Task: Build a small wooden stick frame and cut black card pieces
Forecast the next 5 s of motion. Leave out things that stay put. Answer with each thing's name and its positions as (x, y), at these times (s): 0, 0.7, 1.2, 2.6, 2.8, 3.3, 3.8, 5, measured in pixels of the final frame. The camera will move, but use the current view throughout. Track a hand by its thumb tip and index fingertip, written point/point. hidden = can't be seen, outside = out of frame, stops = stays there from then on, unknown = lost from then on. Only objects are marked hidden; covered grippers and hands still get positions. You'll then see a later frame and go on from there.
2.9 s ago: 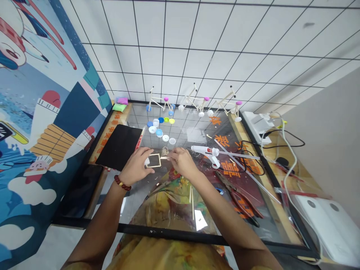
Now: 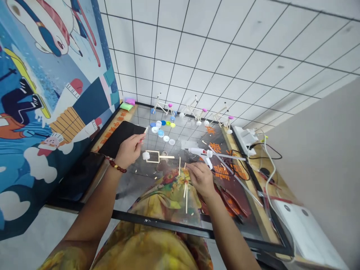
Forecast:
stick bicycle model with blue cap wheels: (163, 108) (163, 108) (163, 108) (163, 108) (163, 108) (163, 108) (160, 105) (181, 144)
short wooden stick: (146, 131) (147, 136) (145, 138) hidden hidden (174, 169) (178, 167) (186, 141)
left hand: (142, 143)/(147, 136) (150, 147)/(153, 139) (145, 143)/(146, 136) (164, 168)/(176, 167) (158, 149)/(166, 146) (155, 103)/(156, 99) (160, 97)/(158, 98) (187, 147)/(182, 142)
right hand: (190, 169)/(185, 166) (190, 168)/(187, 165) (185, 170)/(183, 167) (173, 161)/(170, 159) (174, 160)/(173, 161) (175, 170)/(173, 170) (180, 167)/(177, 167) (188, 145)/(189, 144)

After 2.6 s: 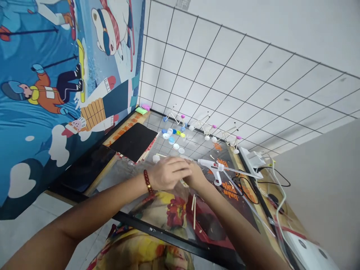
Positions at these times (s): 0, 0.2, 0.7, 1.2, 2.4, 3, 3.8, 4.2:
stick bicycle model with blue cap wheels: (175, 119) (175, 119) (175, 119) (175, 113) (201, 149) (199, 151) (190, 154) (190, 151)
short wooden stick: hidden hidden (185, 176) (189, 174) (208, 145) (208, 145) (203, 151) (214, 150)
left hand: (179, 171)/(193, 171) (176, 150)/(185, 148) (171, 111)/(172, 108) (178, 106)/(175, 106) (215, 148)/(206, 144) (214, 149)/(206, 146) (215, 151)/(212, 152) (208, 143)/(204, 144)
right hand: (182, 168)/(179, 167) (184, 168)/(182, 169) (187, 177)/(185, 176) (192, 175)/(190, 174) (214, 147)/(213, 148) (207, 150)/(207, 148) (200, 154)/(197, 153) (211, 154)/(209, 158)

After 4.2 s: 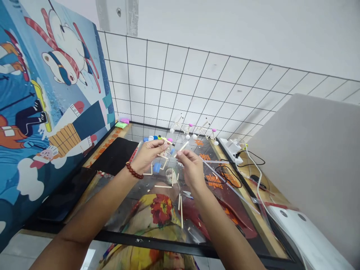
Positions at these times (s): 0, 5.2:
stick bicycle model with blue cap wheels: (161, 154) (158, 127)
short wooden stick: (181, 149) (176, 172)
right hand: (177, 154)/(178, 157) (179, 177)/(177, 176)

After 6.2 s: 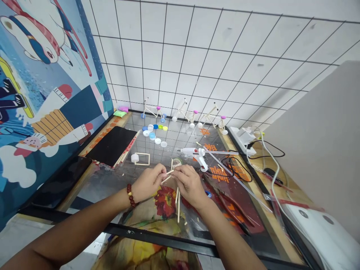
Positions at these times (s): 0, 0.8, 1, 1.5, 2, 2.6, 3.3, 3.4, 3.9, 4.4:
short wooden stick: (168, 173) (169, 180) (168, 181) (168, 182) (169, 182) (163, 180) (155, 159) stops
short wooden stick: (166, 179) (170, 181) (170, 183) (169, 183) (169, 183) (163, 182) (156, 161) stops
left hand: (164, 173)/(165, 177) (175, 180)/(172, 185) (176, 182)/(173, 188) (175, 179)/(173, 186) (175, 178)/(174, 185) (168, 180)/(159, 188) (146, 167)/(150, 154) (146, 167)/(150, 154) stops
right hand: (177, 175)/(169, 174) (170, 175)/(169, 168) (171, 174)/(170, 170) (169, 175)/(168, 170) (170, 174)/(170, 171) (169, 180)/(160, 176) (161, 160)/(160, 162) (160, 161)/(157, 161) (159, 160)/(156, 161) (159, 160)/(155, 163)

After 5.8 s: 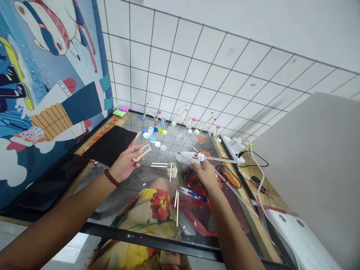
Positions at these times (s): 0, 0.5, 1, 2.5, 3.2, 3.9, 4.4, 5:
rectangular wooden stick frame with white cap: (142, 153) (154, 164) (155, 166) (155, 165) (155, 166) (155, 164) (152, 162) (155, 165)
white hot glue gun: (192, 157) (187, 165) (185, 166) (185, 167) (186, 167) (188, 168) (191, 164) (189, 166)
left hand: (144, 151)/(145, 147) (155, 169)/(154, 155) (155, 170)/(157, 156) (155, 170)/(158, 156) (156, 170)/(155, 154) (155, 166)/(156, 153) (155, 166)/(153, 152) (157, 176)/(156, 157)
right hand: (193, 161)/(193, 158) (187, 171)/(184, 169) (186, 172)/(184, 169) (184, 174)/(183, 170) (186, 173)/(186, 171) (186, 174)/(185, 170) (188, 169)/(185, 165) (188, 172)/(185, 169)

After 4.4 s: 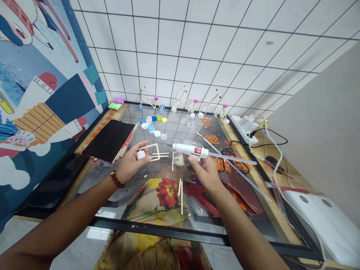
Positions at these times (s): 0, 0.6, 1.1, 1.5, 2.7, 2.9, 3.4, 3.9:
rectangular wooden stick frame with white cap: (149, 153) (152, 156) (152, 155) (147, 150) (143, 146) (143, 146) (148, 152) (146, 155)
left hand: (152, 158)/(149, 143) (155, 167)/(153, 148) (155, 165)/(152, 147) (153, 161)/(147, 143) (147, 154)/(142, 139) (146, 155)/(143, 140) (148, 160)/(150, 145) (147, 163)/(148, 148)
right hand: (189, 157)/(186, 153) (188, 160)/(186, 157) (187, 161)/(186, 157) (195, 155)/(193, 146) unknown

